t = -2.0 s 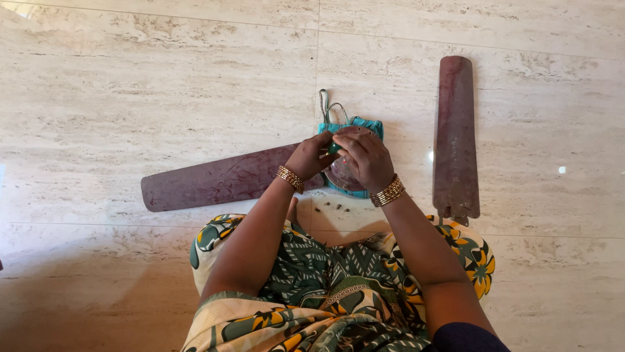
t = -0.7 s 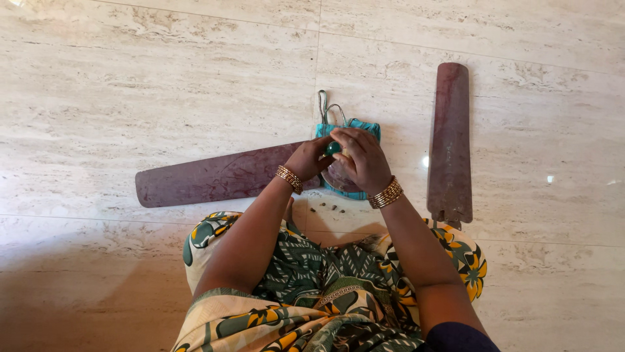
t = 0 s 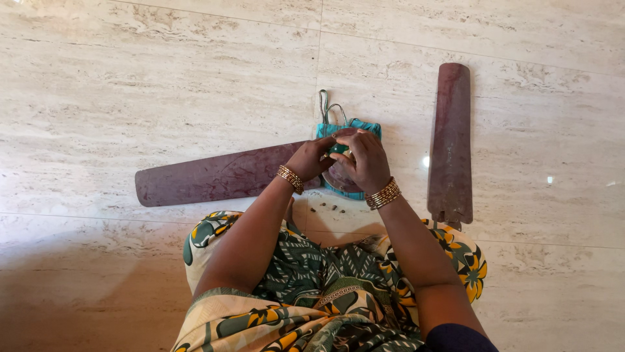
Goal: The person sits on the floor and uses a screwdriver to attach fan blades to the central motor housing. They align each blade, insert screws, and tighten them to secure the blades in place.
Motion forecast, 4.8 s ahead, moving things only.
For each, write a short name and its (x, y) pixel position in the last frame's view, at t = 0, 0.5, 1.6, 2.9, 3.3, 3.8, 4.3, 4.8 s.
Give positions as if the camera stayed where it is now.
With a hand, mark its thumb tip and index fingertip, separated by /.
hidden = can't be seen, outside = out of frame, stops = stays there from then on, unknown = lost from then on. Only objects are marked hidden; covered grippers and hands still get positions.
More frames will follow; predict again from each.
maroon fan blade: (227, 176) (227, 176) (227, 176) (227, 176) (227, 176) (227, 176) (222, 159) (220, 161)

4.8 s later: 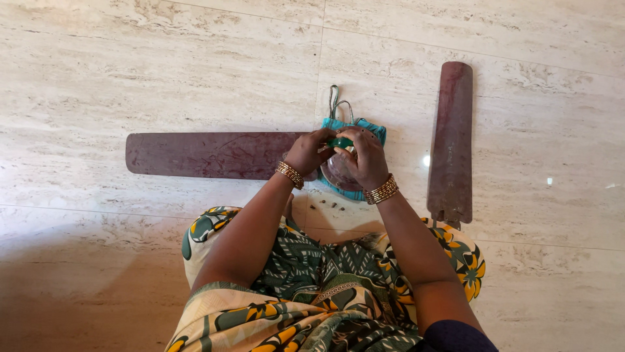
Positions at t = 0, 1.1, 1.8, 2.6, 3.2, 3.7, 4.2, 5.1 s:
green-handled screwdriver: (340, 143) (334, 144) (334, 142) (448, 133) (492, 221) (475, 226) (460, 230) (469, 207)
maroon fan blade: (222, 155) (223, 154) (221, 161) (223, 161) (226, 171) (218, 173) (217, 172) (218, 168)
maroon fan blade: (452, 144) (452, 144) (452, 144) (452, 144) (452, 144) (452, 144) (452, 144) (438, 135)
left hand: (335, 151)/(335, 137) (303, 142)/(306, 123) (302, 150)/(290, 135) (304, 151)/(294, 132) (301, 153)/(293, 138) (304, 154)/(294, 135) (308, 152)/(299, 132) (312, 153)/(306, 130)
right hand: (334, 147)/(342, 133) (335, 146)/(332, 129) (332, 144)/(335, 128) (487, 131)/(503, 114) (476, 210)/(491, 209) (445, 221)/(462, 213) (442, 223)/(454, 218) (417, 181)/(455, 162)

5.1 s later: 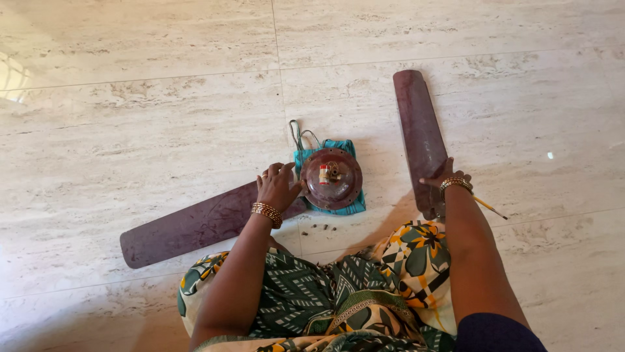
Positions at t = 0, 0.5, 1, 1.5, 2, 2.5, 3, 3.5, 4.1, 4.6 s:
green-handled screwdriver: (477, 199) (478, 206) (480, 213) (472, 197) (464, 178) (379, 144) (361, 142) (363, 144) (365, 148) (381, 168)
maroon fan blade: (210, 222) (206, 222) (204, 225) (199, 229) stops
maroon fan blade: (423, 143) (423, 143) (426, 145) (425, 148) (426, 124) (341, 72) (330, 81) (334, 85) (335, 85) (338, 91)
left hand: (303, 184)/(292, 162) (307, 189)/(297, 168) (303, 192)/(294, 168) (298, 204)/(286, 164) (299, 198)/(283, 161) (294, 193)/(280, 161) (296, 191)/(282, 162) stops
right hand: (417, 184)/(451, 155) (420, 180)/(457, 173) (418, 186)/(456, 160) (424, 182)/(458, 174) (449, 157)/(450, 151) (366, 113)/(363, 102) (348, 116)/(348, 110) (350, 121)/(354, 118) (348, 123)/(357, 120) (363, 139)/(370, 136)

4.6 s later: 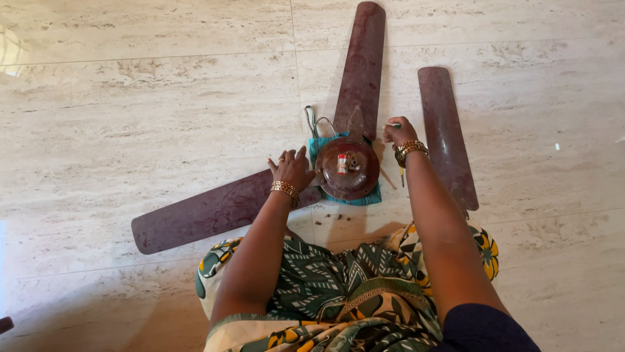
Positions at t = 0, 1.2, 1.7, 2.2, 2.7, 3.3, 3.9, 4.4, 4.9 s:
green-handled screwdriver: (399, 156) (385, 197) stops
maroon fan blade: (360, 74) (360, 74) (360, 74) (360, 74) (360, 74) (358, 66) (357, 61) (354, 59) (352, 58)
small dark screw: hidden (343, 208) (349, 198) (356, 184) (358, 149) (367, 128) (363, 126) stops
small dark screw: hidden hidden hidden (349, 174) (341, 149) hidden hidden hidden hidden
left hand: (316, 174)/(303, 147) (328, 207)/(328, 197) (332, 208)/(332, 208) (350, 172)/(351, 173) (338, 147)/(348, 147) (323, 149)/(321, 144) (327, 154)/(325, 155) (329, 151)/(328, 151) (333, 148)/(335, 137)
right hand: (383, 126)/(389, 123) (343, 216)/(344, 201) (352, 209)/(350, 206) (361, 184)/(357, 184) (363, 151)/(363, 150) (370, 125)/(370, 127) (362, 125)/(368, 124) stops

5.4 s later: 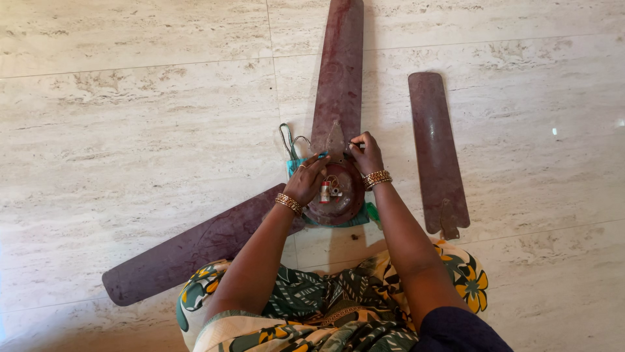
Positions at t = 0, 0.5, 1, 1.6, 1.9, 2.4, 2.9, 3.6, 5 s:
small dark screw: (351, 145) (344, 153) (342, 157) (340, 159) (340, 158) (340, 161) (340, 161) hidden hidden
left hand: (325, 171)/(328, 157) (324, 172)/(328, 157) (324, 173)/(328, 157) (324, 173)/(327, 158) (324, 174)/(328, 158) (324, 175)/(327, 159) (325, 175)/(329, 159) (311, 150)/(316, 152) (319, 175)/(325, 156)
right hand: (350, 145)/(355, 141) (346, 156)/(347, 150) (345, 163)/(343, 156) (342, 162)/(345, 156) (344, 165)/(342, 155) (342, 162)/(347, 157) (341, 163)/(344, 158) (327, 154)/(329, 147) (333, 160)/(332, 157)

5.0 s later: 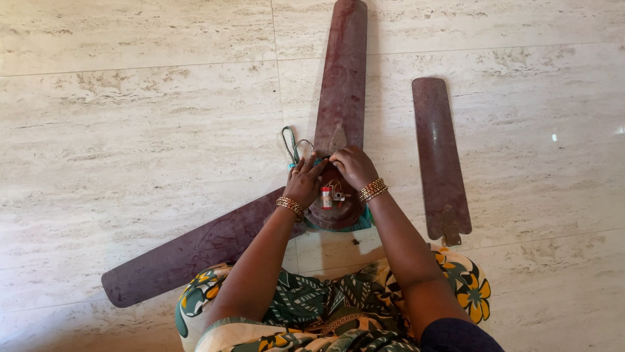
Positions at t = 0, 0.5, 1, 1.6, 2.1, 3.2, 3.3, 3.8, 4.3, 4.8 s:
green-handled screwdriver: (372, 217) (372, 217) (372, 217) (372, 217) (372, 217) (371, 206) (386, 193) (372, 164) (365, 155) (365, 153)
left hand: (320, 177)/(327, 159) (319, 178)/(327, 159) (320, 178)/(327, 158) (319, 179)/(327, 158) (320, 179)/(327, 158) (308, 159)/(315, 140) (305, 166)/(315, 147) (345, 171)/(351, 153) (341, 163)/(351, 148) (343, 165)/(353, 151)
right hand: (334, 162)/(334, 160) (331, 165)/(336, 160) (333, 165)/(331, 156) (332, 167)/(334, 157) (331, 166)/(337, 161) (372, 210)/(379, 198) (382, 197)/(390, 182) (376, 163)/(385, 148) (356, 156)/(371, 142) (358, 157)/(367, 140)

